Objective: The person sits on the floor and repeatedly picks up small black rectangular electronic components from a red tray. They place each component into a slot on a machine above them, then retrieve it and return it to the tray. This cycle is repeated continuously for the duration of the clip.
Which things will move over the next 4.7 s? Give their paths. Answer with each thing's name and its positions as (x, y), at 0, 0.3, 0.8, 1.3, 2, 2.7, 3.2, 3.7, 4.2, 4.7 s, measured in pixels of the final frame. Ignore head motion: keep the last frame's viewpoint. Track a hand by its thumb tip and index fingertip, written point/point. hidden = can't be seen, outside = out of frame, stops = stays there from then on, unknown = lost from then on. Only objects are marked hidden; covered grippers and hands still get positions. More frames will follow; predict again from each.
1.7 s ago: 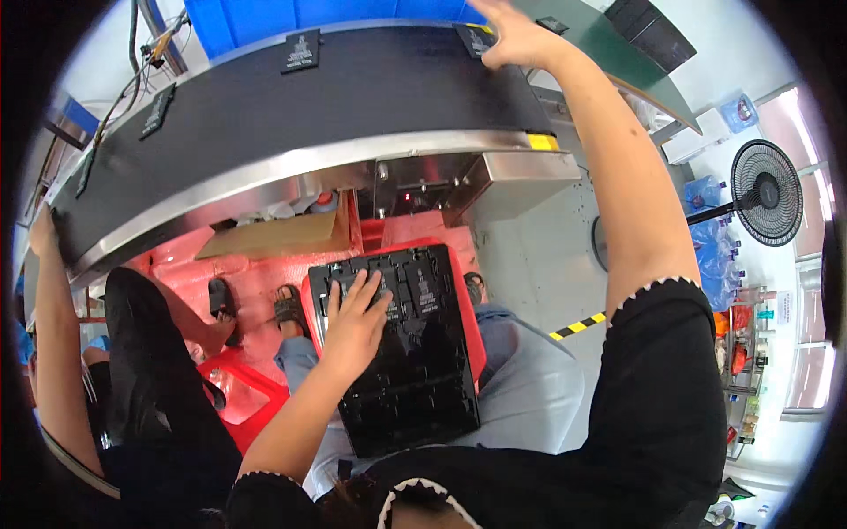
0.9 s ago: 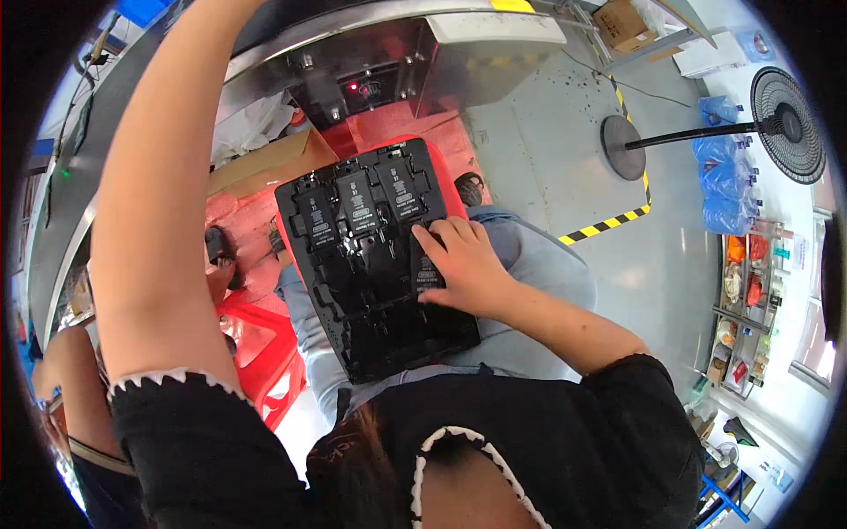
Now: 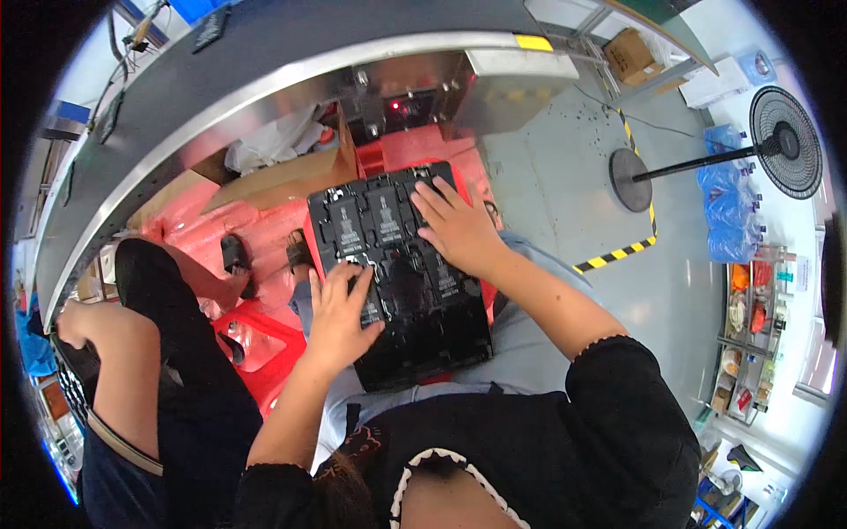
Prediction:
black phone battery: (97, 134) (97, 134) outside (410, 282) stops
black phone battery: (209, 29) (209, 29) outside (332, 138) (377, 350) (385, 358) stops
black phone battery: (110, 116) (110, 116) (110, 116) (110, 116) (110, 116) (110, 116) (325, 254) (464, 331) (457, 330) (458, 334)
black phone battery: (68, 185) (68, 185) (68, 185) (68, 185) (68, 185) hidden hidden (498, 156) (414, 340) (417, 344)
left hand: (374, 326)/(369, 270) (378, 329)/(368, 276) outside unknown
right hand: (422, 233)/(416, 199) (427, 204)/(412, 156) outside (426, 307)/(396, 246) (417, 218)/(409, 184) outside unknown

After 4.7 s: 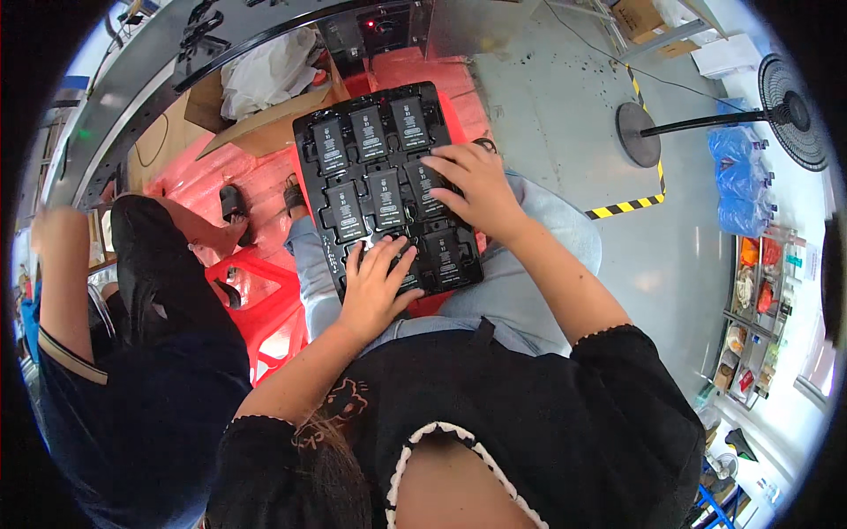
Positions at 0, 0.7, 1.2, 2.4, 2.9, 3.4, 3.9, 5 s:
black plastic slotted tray: (251, 20) outside (459, 61) (387, 199) stops
black phone battery: hidden hidden (62, 153) (62, 153) outside (309, 86) (416, 110) (415, 122)
black phone battery: hidden hidden hidden (99, 76) (99, 76) (173, 5) (245, 6) (329, 147)
left hand: (416, 293)/(412, 247) (409, 221)/(386, 172) (385, 238)/(336, 186) (254, 156)/(235, 134) unknown
right hand: (436, 200)/(428, 160) outside (480, 178)/(480, 107) (408, 77)/(414, 27) outside (340, 87)/(315, 71) (423, 110)/(418, 90) (417, 96)/(410, 90)

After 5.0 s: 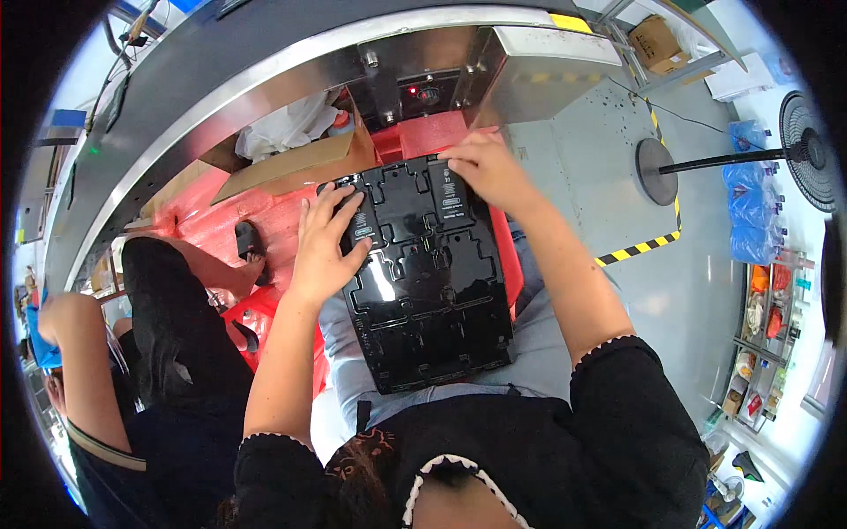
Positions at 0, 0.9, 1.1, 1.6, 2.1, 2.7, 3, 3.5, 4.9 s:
black phone battery: (236, 5) outside outside (422, 195) (402, 211) stops
black phone battery: (116, 101) (116, 101) (116, 101) (235, 201) (374, 297) (383, 291) (376, 293) stops
black phone battery: hidden (83, 129) (83, 129) (83, 129) (83, 129) outside outside hidden (466, 273)
black phone battery: hidden hidden (112, 98) (112, 98) (112, 98) (112, 98) (112, 98) (211, 12) (422, 291)
left hand: (361, 245)/(360, 197) (334, 175)/(304, 105) (231, 8)/outside outside (381, 332)/(366, 271) (395, 318)/(385, 270) (368, 308)/(351, 270) outside (427, 321)/(426, 268)
right hand: (451, 162)/(444, 153) outside outside (426, 171)/(409, 154) (408, 206)/(396, 177) outside outside outside (549, 197)/(553, 169)

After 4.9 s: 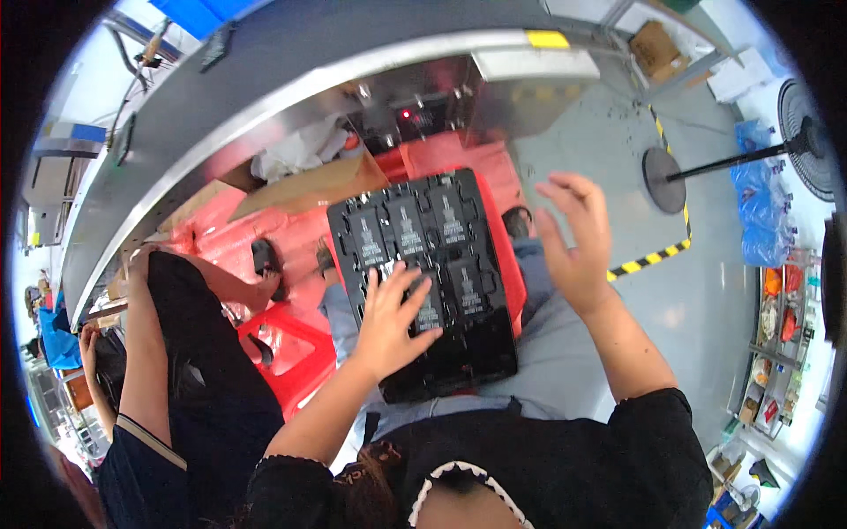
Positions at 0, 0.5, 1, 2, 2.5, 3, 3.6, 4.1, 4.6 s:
black phone battery: (449, 216) (449, 216) (449, 216) (449, 216) (449, 216) (449, 216) (449, 216) (449, 217) (315, 319)
black phone battery: (216, 46) (282, 8) (346, 111) (483, 349) stops
black phone battery: (124, 138) (124, 138) hidden hidden outside (447, 124) (406, 366) stops
left hand: (432, 332)/(430, 281) (450, 332)/(433, 284) (440, 329)/(431, 274) (436, 326)/(430, 272) (465, 277)/(451, 227) (367, 333)/(342, 310) (404, 353)/(355, 327) stops
right hand: (539, 209)/(541, 182) (297, 5)/outside unknown

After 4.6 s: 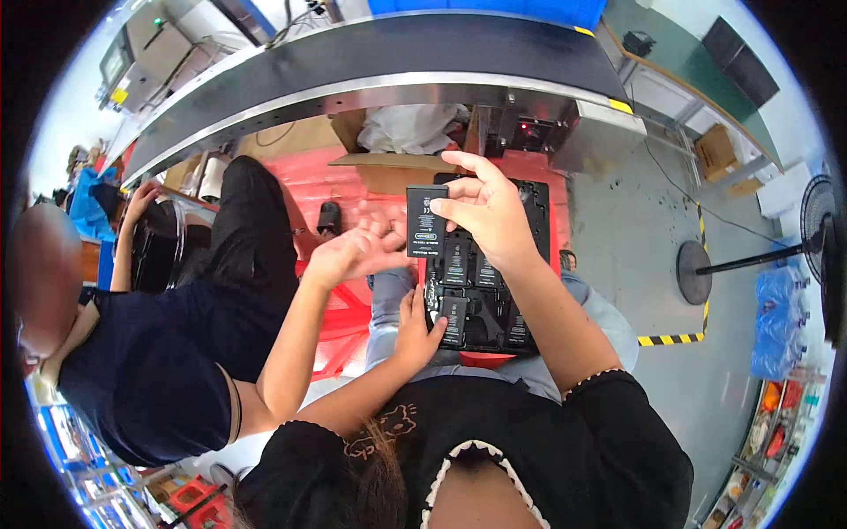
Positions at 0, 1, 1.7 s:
left hand: (442, 320)/(415, 284) (438, 325)/(435, 294) (440, 307)/(445, 280)
right hand: (433, 206)/(441, 157) (499, 338)/(499, 326) (498, 326)/(510, 288)

